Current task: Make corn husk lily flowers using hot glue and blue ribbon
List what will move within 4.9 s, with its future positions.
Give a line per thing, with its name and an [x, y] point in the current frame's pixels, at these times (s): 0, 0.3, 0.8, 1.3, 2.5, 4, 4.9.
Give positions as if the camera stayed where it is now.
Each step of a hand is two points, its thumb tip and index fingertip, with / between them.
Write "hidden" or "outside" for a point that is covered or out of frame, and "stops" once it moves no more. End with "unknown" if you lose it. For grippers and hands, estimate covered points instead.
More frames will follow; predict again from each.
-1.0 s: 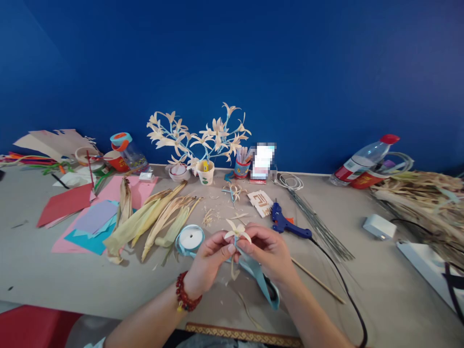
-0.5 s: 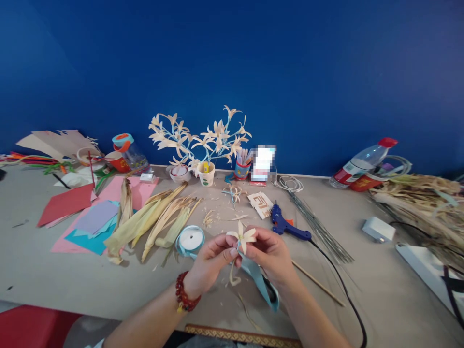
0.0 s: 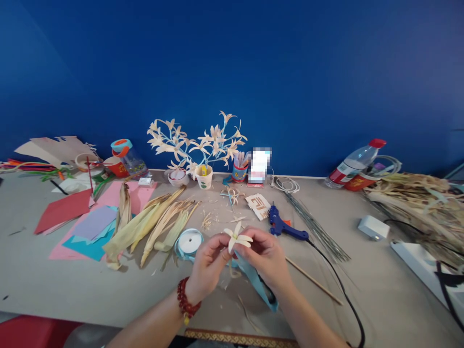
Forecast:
corn husk lily flower: [236, 239] [236, 243] [243, 239] [244, 244] [247, 254] [247, 258] [251, 265]
light blue ribbon: [250, 272] [251, 273] [252, 272] [256, 277] [263, 279] [268, 285] [272, 286]
left hand: [233, 247]/[234, 251] [236, 249]/[235, 256] [224, 253]/[226, 248] [235, 254]/[245, 253] [233, 254]/[242, 258] [242, 260]/[243, 260] [249, 265]/[243, 267]
right hand: [235, 244]/[239, 251] [236, 250]/[239, 252] [238, 245]/[245, 247] [239, 247]/[244, 253] [248, 257]/[244, 254] [250, 260]/[247, 260] [252, 265]/[249, 267]

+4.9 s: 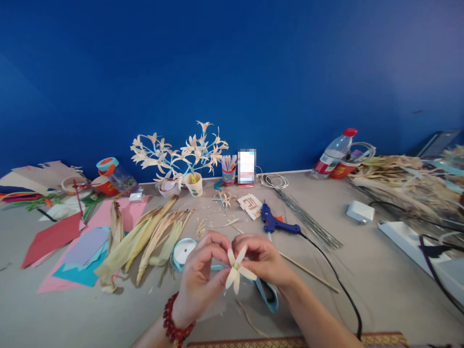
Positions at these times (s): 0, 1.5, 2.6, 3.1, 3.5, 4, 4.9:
corn husk lily flower: [237, 267] [235, 234] [234, 233] [236, 229] [233, 228] [235, 228] [230, 227]
light blue ribbon: [259, 285] [248, 266] [248, 266] [249, 265] [246, 266] [246, 266] [237, 272]
left hand: [234, 267]/[230, 270] [229, 248]/[232, 251] [229, 247]/[232, 250] [230, 245]/[230, 246] [229, 245]/[232, 249] [229, 245]/[230, 248] [226, 244]/[227, 247]
right hand: [238, 267]/[237, 269] [234, 239]/[235, 242] [232, 241]/[235, 245] [233, 238]/[239, 246] [230, 238]/[235, 246] [231, 240]/[237, 243] [228, 239]/[229, 245]

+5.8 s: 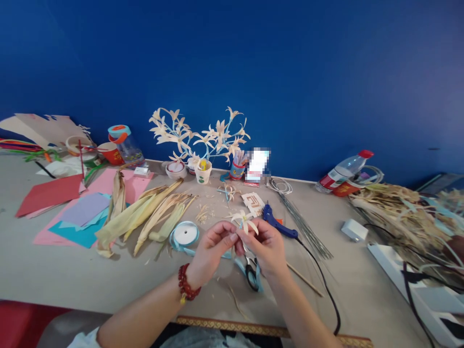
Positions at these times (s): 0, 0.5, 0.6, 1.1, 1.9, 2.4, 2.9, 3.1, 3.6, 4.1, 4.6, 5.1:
corn husk lily flower: [244, 223] [235, 221] [234, 222] [265, 214] [256, 214] [243, 215] [242, 216] [236, 219] [232, 223] [233, 227] [231, 225] [233, 230]
light blue ribbon: [241, 264] [237, 262] [237, 261] [269, 272] [247, 271] [247, 262] [247, 263] [245, 265] [241, 268] stops
left hand: [237, 234]/[238, 236] [237, 236]/[236, 235] [238, 238]/[236, 237] [252, 258]/[256, 247] [242, 232]/[241, 227] [240, 230]/[241, 236] [237, 230]/[239, 227] [235, 224]/[234, 224] [235, 225]/[230, 226] [236, 231]/[234, 228] [236, 230]/[232, 226] [238, 234]/[236, 235]
right hand: [239, 231]/[244, 239] [237, 231]/[236, 235] [236, 232]/[237, 236] [260, 218]/[265, 224] [252, 221]/[258, 228] [243, 222]/[248, 230] [242, 223]/[244, 230] [238, 227]/[239, 233] [238, 232]/[238, 238] [242, 238]/[243, 241] [239, 235]/[241, 242] [241, 241]/[242, 243]

